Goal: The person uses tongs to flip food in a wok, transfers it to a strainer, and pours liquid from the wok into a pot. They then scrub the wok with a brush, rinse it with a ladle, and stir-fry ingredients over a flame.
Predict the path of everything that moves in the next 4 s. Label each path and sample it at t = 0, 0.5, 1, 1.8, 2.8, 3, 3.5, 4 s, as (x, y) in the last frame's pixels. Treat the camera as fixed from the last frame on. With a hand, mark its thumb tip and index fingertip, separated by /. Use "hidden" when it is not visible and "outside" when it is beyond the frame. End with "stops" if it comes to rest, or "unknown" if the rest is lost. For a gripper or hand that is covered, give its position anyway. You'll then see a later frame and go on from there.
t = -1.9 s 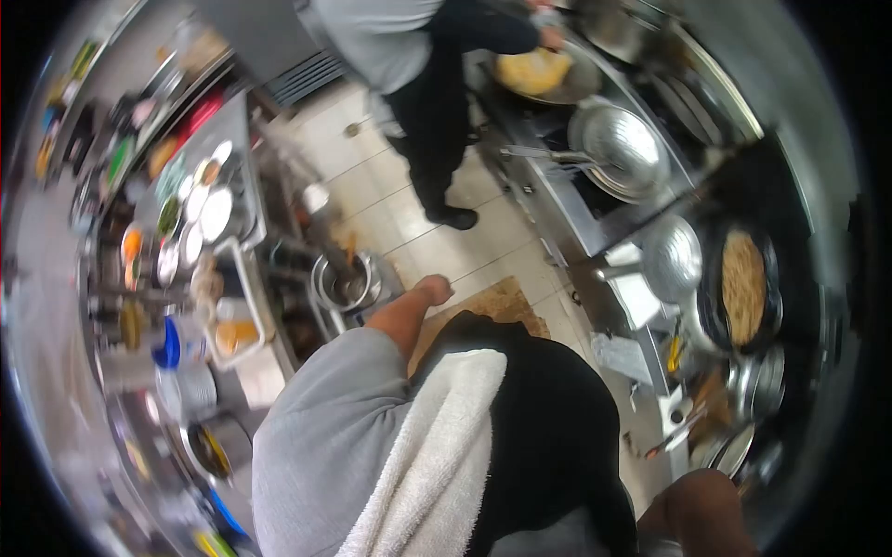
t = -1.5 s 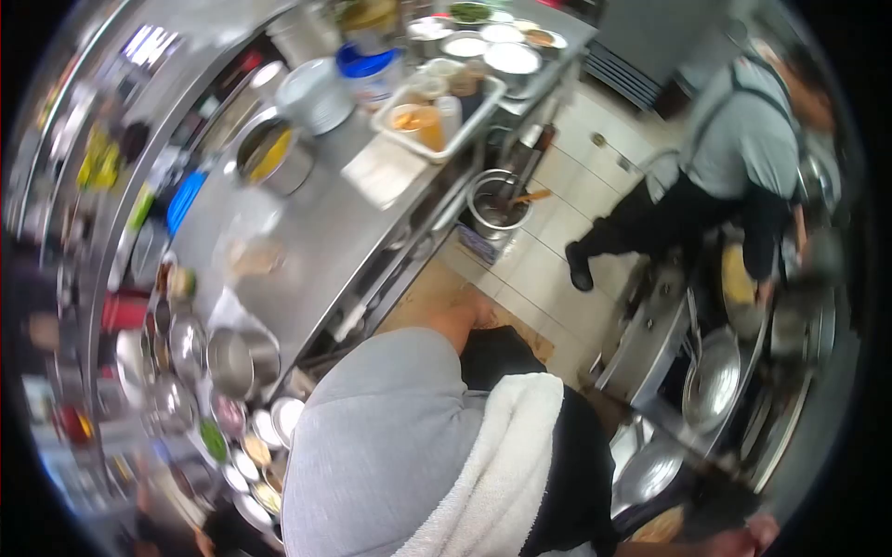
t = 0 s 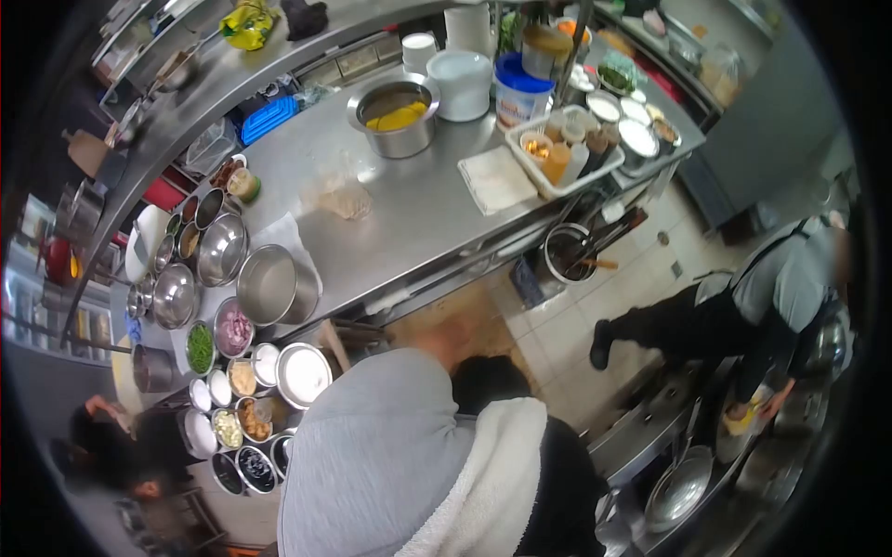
left hand: (464, 334)/(461, 327) (472, 345)/(465, 343) (439, 354)/(442, 355) (515, 342)/(497, 345) (552, 415)/(555, 409) (557, 413)/(556, 404) (553, 406)/(555, 398) (562, 408)/(563, 402)
right hand: (562, 437)/(563, 433) (535, 472)/(535, 469) (535, 468)/(533, 466) (553, 501)/(553, 500) (429, 507)/(428, 507) (435, 511)/(433, 512) stops

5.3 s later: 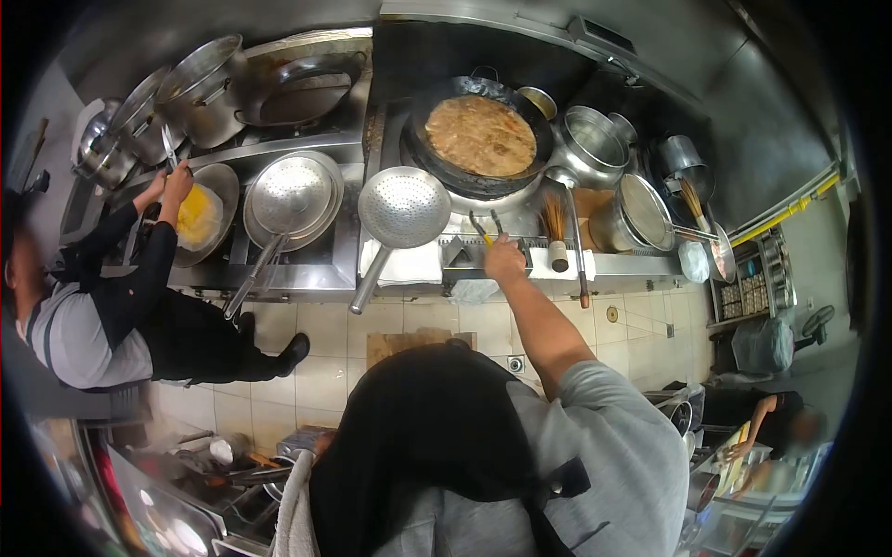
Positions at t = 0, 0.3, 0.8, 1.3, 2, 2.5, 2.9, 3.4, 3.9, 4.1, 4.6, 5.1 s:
yellow-handled metal tongs: (488, 233) (484, 242) (493, 243) (558, 255) (539, 152) (532, 166) (554, 147) (525, 174) (530, 148) (526, 143) (549, 130) (531, 156)
left hand: (346, 429)/(343, 428) (339, 407)/(337, 408) (346, 412)/(344, 413) (335, 410)/(331, 406) (386, 375)/(386, 375) (367, 364)/(367, 367) (365, 368)/(366, 370) (363, 365)/(366, 370) (367, 361)/(368, 363) (374, 369)/(375, 372) (375, 376)/(376, 379) (376, 363)/(376, 365)
right hand: (491, 250)/(506, 240) (489, 251)/(503, 242) (493, 258)/(511, 242) (557, 258)/(548, 264) (554, 146)/(565, 147) (545, 157)/(553, 153) (564, 143)/(568, 134) (541, 163)/(544, 155) (536, 144)/(548, 140) (535, 139)/(545, 137) (556, 127)/(562, 120) (543, 145)/(551, 137)

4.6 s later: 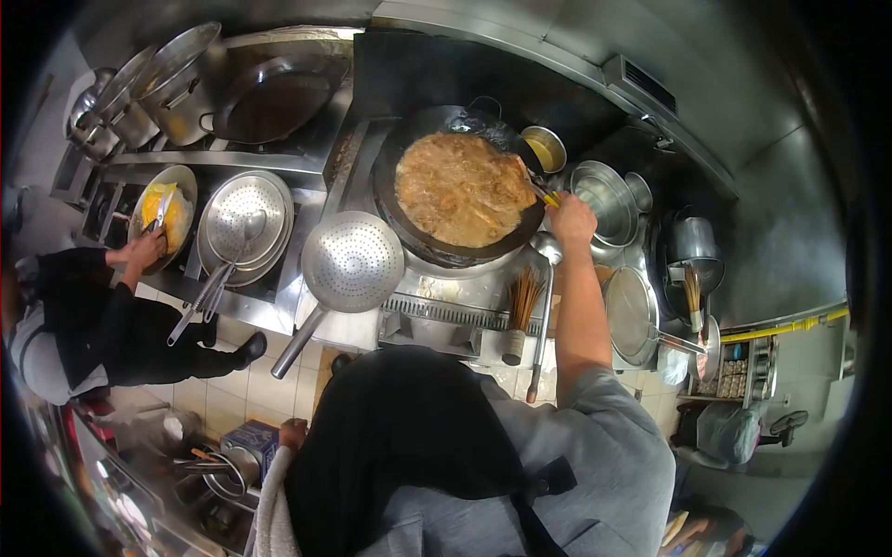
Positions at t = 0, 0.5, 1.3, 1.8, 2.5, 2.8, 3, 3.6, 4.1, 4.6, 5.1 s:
yellow-handled metal tongs: (545, 195) (515, 222) (540, 164) (489, 208) (510, 169) (496, 161) (514, 149) (498, 177) (480, 218) (472, 217) (472, 206)
right hand: (548, 206)/(559, 197) (525, 228)/(539, 216) (543, 178)/(555, 177) (500, 212)/(513, 204) (514, 177)/(531, 175) (501, 169)/(513, 163) (519, 157)/(529, 148) (503, 189)/(517, 189) (491, 225)/(507, 220) (482, 221)/(495, 216) (473, 209)/(487, 206)

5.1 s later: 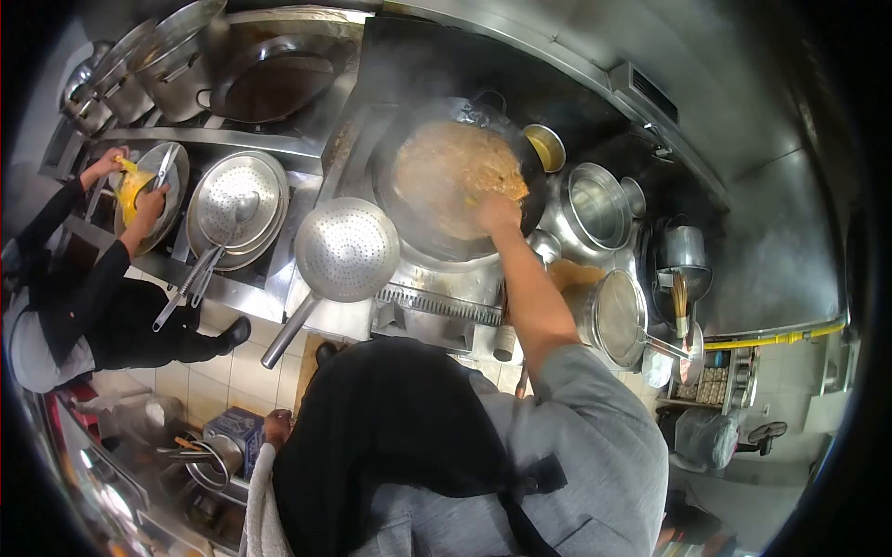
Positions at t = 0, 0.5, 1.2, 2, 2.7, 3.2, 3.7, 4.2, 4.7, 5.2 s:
yellow-handled metal tongs: (474, 201) (490, 206) (474, 201) (503, 196) (490, 199) (496, 189) (530, 208) (496, 199) (488, 178) (472, 172)
left hand: (289, 408)/(292, 412) (291, 410)/(293, 411) (292, 411)/(295, 414) (293, 411)/(295, 413) (291, 411)/(294, 412) (287, 408)/(287, 409) (288, 409)/(288, 409) (283, 392)/(285, 393) (291, 406)/(292, 408) (293, 416)/(295, 420)
right hand: (475, 203)/(488, 201) (497, 225)/(506, 210) (477, 204)/(495, 201) (509, 212)/(520, 204) (497, 210)/(509, 207) (508, 207)/(512, 207) (529, 218)/(545, 210) (497, 211)/(514, 208) (490, 189)/(507, 189) (479, 182)/(491, 187)

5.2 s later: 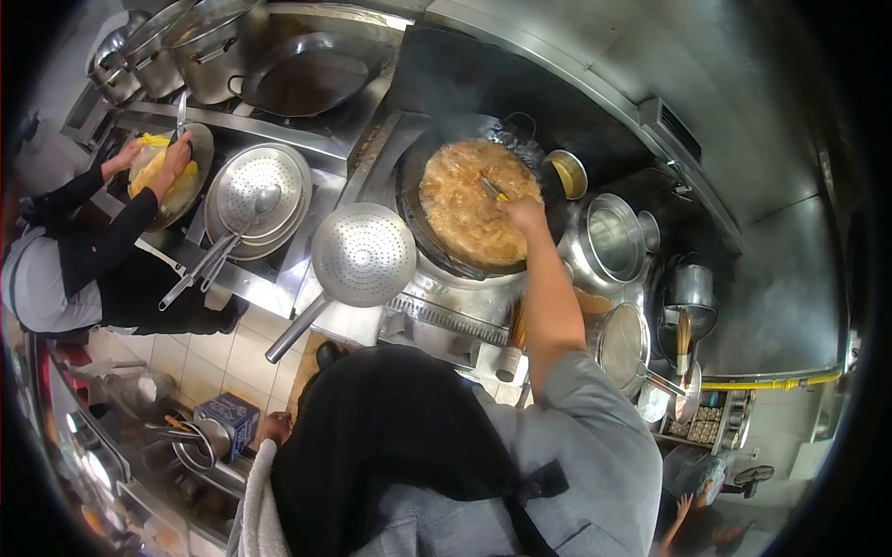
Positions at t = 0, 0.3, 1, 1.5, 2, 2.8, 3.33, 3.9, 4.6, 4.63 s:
yellow-handled metal tongs: (496, 192) (515, 187) (507, 190) (515, 206) (502, 208) (495, 207) (489, 210) (510, 205) stops
left hand: (289, 411)/(291, 415) (285, 411)/(288, 414) (290, 403)/(290, 405) (285, 393)/(285, 392) (287, 407)/(284, 407) (283, 391)/(283, 393) (284, 396)/(285, 394) (287, 408)/(286, 412) stops
right hand: (502, 204)/(513, 209) (515, 198)/(529, 200) (512, 207)/(516, 212) (517, 218)/(533, 218) (509, 217)/(524, 218) (502, 221)/(510, 228) (492, 218)/(505, 222) (514, 220)/(526, 210) (526, 219)/(527, 219) (525, 220)/(526, 219)

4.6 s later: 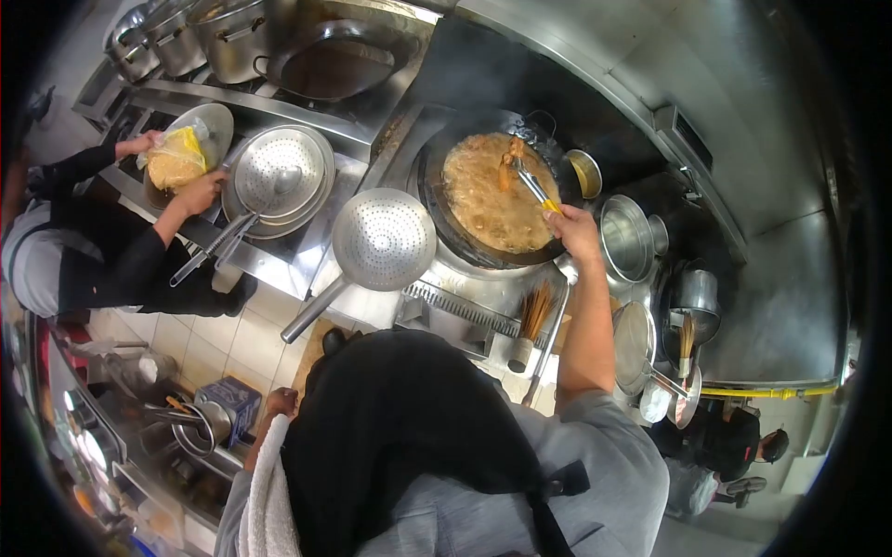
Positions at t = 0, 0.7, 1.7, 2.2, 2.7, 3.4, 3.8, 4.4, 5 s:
yellow-handled metal tongs: (538, 192) (421, 254) (487, 162) (529, 182) (529, 185) (444, 243) (556, 211) (567, 206) (549, 203)
fried chicken piece: (510, 163) (391, 225) (377, 250) stops
fried chicken piece: hidden hidden hidden (507, 161) (501, 152) (390, 236) stops
fried chicken piece: hidden hidden hidden hidden hidden hidden hidden (543, 180) (505, 166)
right hand: (548, 212)/(549, 212) (432, 271)/(445, 259) (485, 171)/(502, 174) (536, 197)/(535, 203) (543, 209)/(539, 207) (459, 256)/(476, 242) (559, 221)/(573, 224) (570, 219)/(577, 215) (558, 228)/(570, 214)

